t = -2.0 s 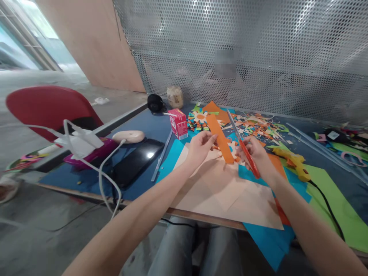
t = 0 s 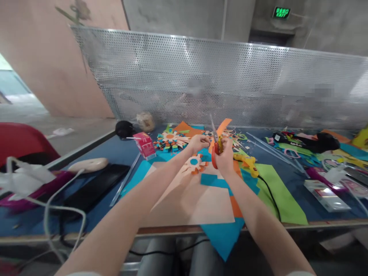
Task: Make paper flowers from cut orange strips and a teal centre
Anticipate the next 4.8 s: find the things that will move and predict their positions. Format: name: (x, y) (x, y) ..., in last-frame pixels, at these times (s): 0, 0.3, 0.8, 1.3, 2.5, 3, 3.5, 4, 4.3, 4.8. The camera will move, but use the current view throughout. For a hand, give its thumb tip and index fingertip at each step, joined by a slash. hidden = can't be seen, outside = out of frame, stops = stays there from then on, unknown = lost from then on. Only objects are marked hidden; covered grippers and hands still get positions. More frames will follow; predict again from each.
red-handled scissors: (216, 143) (213, 146) (205, 155) (203, 157) (202, 158) (201, 159) (200, 157) (200, 157) (201, 154) (203, 155)
orange paper strip: (222, 127) (209, 149) (200, 157) (198, 157) (197, 159) (196, 157) (196, 157) (195, 157) (192, 156) (190, 155)
left hand: (210, 145)/(211, 144) (187, 149)/(189, 150) (184, 158)/(184, 159) (183, 164)/(183, 172) (176, 174)/(177, 171) (168, 177)/(165, 177) (165, 190)/(176, 176) (160, 197)/(178, 182) (165, 173)/(181, 160) (172, 147)/(174, 160)
right hand: (213, 148)/(220, 143) (209, 152)/(216, 146) (200, 159)/(207, 152) (201, 162)/(205, 153) (199, 163)/(204, 154) (198, 163)/(204, 155) (197, 162)/(203, 155) (198, 162)/(203, 155) (191, 161)/(202, 154) (189, 161)/(203, 153)

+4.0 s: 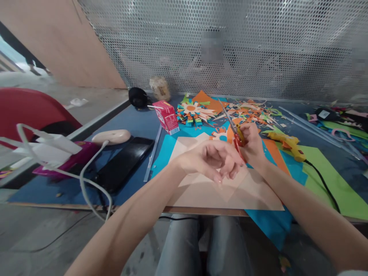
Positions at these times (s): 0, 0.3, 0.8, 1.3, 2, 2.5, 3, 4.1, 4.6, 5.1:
red-handled scissors: (236, 134) (246, 131) (255, 132) (241, 132) (243, 130) (232, 137) (233, 138) (232, 141) stops
orange paper strip: (230, 134) (233, 132) (234, 131) (216, 124) (211, 117) (192, 106) (179, 100) (182, 102) stops
left hand: (220, 187)/(235, 168) (222, 156)/(234, 139) (214, 119)/(212, 136) (216, 121)/(216, 124) (216, 122)/(210, 122) (199, 111)/(197, 114) (189, 105)/(186, 108) (191, 108)/(189, 109) stops
right hand: (233, 140)/(240, 132) (232, 139)/(246, 131) (235, 139)/(252, 130) (227, 141)/(239, 131) (227, 138)/(240, 129) (223, 144)/(233, 137) (224, 146)/(233, 139) (223, 148)/(232, 141) stops

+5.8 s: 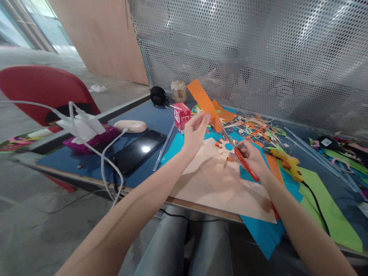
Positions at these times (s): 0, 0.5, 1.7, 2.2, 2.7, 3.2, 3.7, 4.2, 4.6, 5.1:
orange paper strip: (205, 104) (211, 105) (215, 117) (218, 121) (217, 118) (217, 120) (217, 121) (214, 119) (208, 108) (209, 109)
left hand: (211, 115)/(211, 116) (217, 123)/(212, 119) (221, 124)/(216, 126) (220, 125)/(216, 126) (221, 126)/(217, 127) (220, 127)/(216, 127) (220, 126)/(216, 127) (212, 119)/(209, 119) (213, 122)/(210, 121) (215, 123)/(212, 123)

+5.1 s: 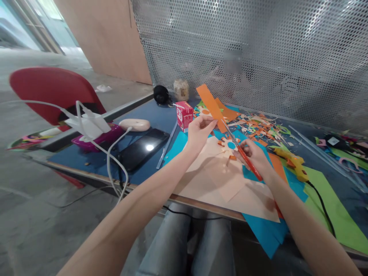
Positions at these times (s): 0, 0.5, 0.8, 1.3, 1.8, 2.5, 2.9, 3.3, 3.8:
orange paper strip: (212, 107) (210, 107) (213, 108) (211, 107) (207, 104) (205, 103) (206, 103) (206, 104) (208, 104)

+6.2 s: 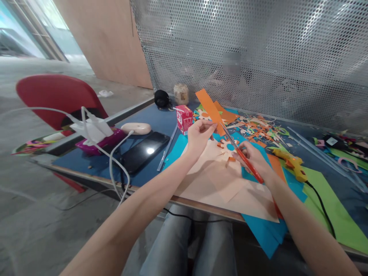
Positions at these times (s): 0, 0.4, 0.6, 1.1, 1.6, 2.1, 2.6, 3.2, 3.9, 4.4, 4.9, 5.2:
orange paper strip: (210, 111) (211, 111) (211, 112) (214, 115) (216, 118) (215, 116) (215, 117) (218, 120) (218, 123) (221, 125) (222, 127) (223, 129)
left hand: (217, 125)/(214, 126) (217, 125)/(214, 125) (217, 125)/(214, 126) (221, 127)/(217, 129) (219, 124)/(216, 127) (218, 124)/(215, 126) (218, 124)/(216, 127) (220, 124)/(217, 127) (219, 124)/(215, 127) (221, 126)/(218, 129) (223, 127)/(218, 131) (223, 129)/(219, 132)

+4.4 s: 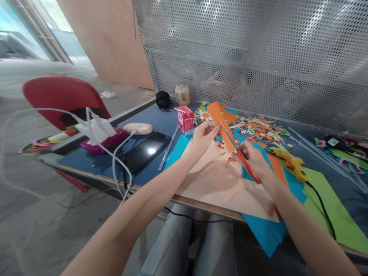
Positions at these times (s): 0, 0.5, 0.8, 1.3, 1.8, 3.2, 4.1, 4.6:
orange paper strip: (221, 126) (222, 127) (224, 129) (223, 131) (227, 134) (231, 140) (233, 145) (234, 148)

